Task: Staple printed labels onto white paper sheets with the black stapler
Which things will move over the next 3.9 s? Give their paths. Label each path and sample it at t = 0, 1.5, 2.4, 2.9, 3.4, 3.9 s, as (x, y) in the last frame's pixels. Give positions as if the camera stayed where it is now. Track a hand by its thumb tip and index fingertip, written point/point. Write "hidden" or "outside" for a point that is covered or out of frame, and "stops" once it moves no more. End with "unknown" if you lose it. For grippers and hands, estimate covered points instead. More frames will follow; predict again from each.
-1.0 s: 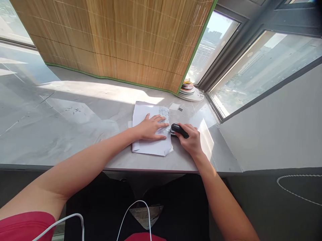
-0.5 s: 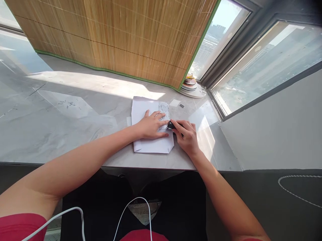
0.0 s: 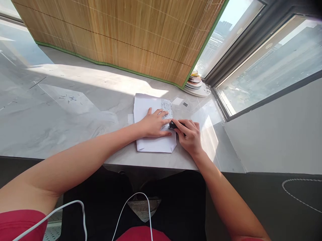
black stapler: (178, 126) (178, 126) (178, 126) (177, 127) (184, 125) (185, 123)
left hand: (171, 134)/(172, 122) (171, 135)/(172, 123) (171, 136)/(172, 123) (171, 136)/(172, 123) (171, 136)/(173, 121) (169, 126)/(170, 119)
right hand: (177, 127)/(171, 120) (179, 127)/(171, 120) (180, 127)/(171, 120) (179, 128)/(169, 121) (185, 124)/(180, 117) (188, 123)/(185, 115)

